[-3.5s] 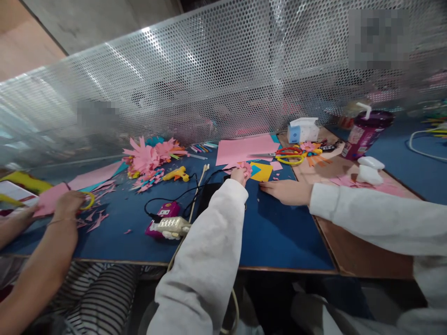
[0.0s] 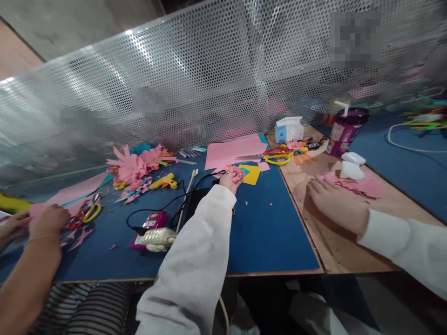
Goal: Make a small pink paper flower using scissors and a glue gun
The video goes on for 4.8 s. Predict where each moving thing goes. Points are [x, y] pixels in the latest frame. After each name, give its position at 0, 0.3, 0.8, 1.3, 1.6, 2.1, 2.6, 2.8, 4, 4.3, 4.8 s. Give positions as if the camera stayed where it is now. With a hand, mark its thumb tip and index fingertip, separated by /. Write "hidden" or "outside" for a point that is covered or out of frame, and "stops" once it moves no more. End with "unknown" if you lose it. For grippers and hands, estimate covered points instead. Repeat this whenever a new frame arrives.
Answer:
pink paper flower: [235, 174] [235, 174] [236, 174] [236, 174] [238, 175] [237, 174] [241, 175] [248, 178] [261, 182] [262, 183] [264, 187]
left hand: [238, 172]/[236, 172] [237, 172]/[235, 172] [239, 172]/[237, 171] [240, 172]/[237, 172] [240, 173]/[239, 172] [241, 173]/[239, 173] [244, 173]/[243, 173] [251, 176]/[251, 176] [258, 175]/[258, 178] [259, 176]/[259, 180] [263, 182]/[265, 181]

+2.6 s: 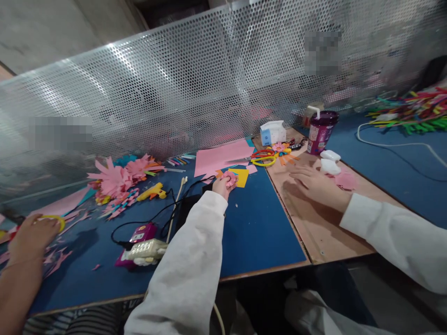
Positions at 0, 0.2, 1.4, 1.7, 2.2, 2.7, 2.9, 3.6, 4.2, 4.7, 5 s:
pink paper flower: [230, 179] [236, 181] [249, 185] [250, 185] [252, 188] [257, 189] [256, 189] [259, 191] [253, 185] [252, 185] [243, 182]
left hand: [233, 177]/[232, 177] [240, 179]/[240, 179] [246, 178]/[246, 181] [246, 179]/[247, 182] [251, 184]/[252, 183] [254, 184]/[256, 185] [253, 184]/[255, 185] [256, 188]/[261, 186] [254, 190]/[253, 182] [252, 189]/[251, 183] [245, 185]/[243, 180]
right hand: [297, 181]/[288, 179] [271, 190]/[269, 187] [254, 181]/[256, 189] [255, 182]/[259, 189] [252, 186]/[253, 182] [256, 180]/[256, 185] [256, 179]/[257, 185] [257, 179]/[258, 187] [256, 184]/[249, 175] [260, 181]/[250, 180] [254, 178]/[249, 169]

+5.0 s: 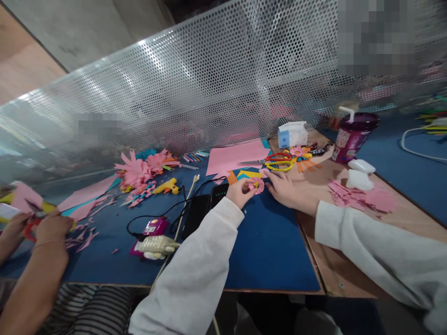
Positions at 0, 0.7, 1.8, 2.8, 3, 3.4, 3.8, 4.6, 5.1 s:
pink paper flower: [254, 186] [267, 199] stops
left hand: [256, 190]/[255, 184] [265, 205]/[265, 196] [267, 205]/[268, 194] [264, 233]/[271, 207] [263, 233]/[270, 207] [262, 231]/[267, 207] [262, 229]/[267, 208] stops
right hand: [267, 183]/[262, 173] [288, 213]/[272, 204] [288, 203]/[274, 195] [281, 210]/[269, 204] stops

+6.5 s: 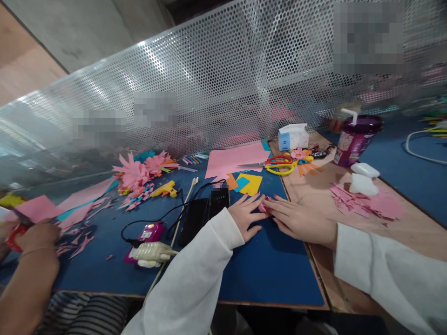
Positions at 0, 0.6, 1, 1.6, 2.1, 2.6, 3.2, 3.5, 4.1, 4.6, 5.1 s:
right hand: [274, 218]/[263, 207] [275, 219]/[267, 211] [277, 220]/[266, 211] [277, 223]/[266, 211] [281, 221]/[269, 214] [283, 225]/[269, 214] stops

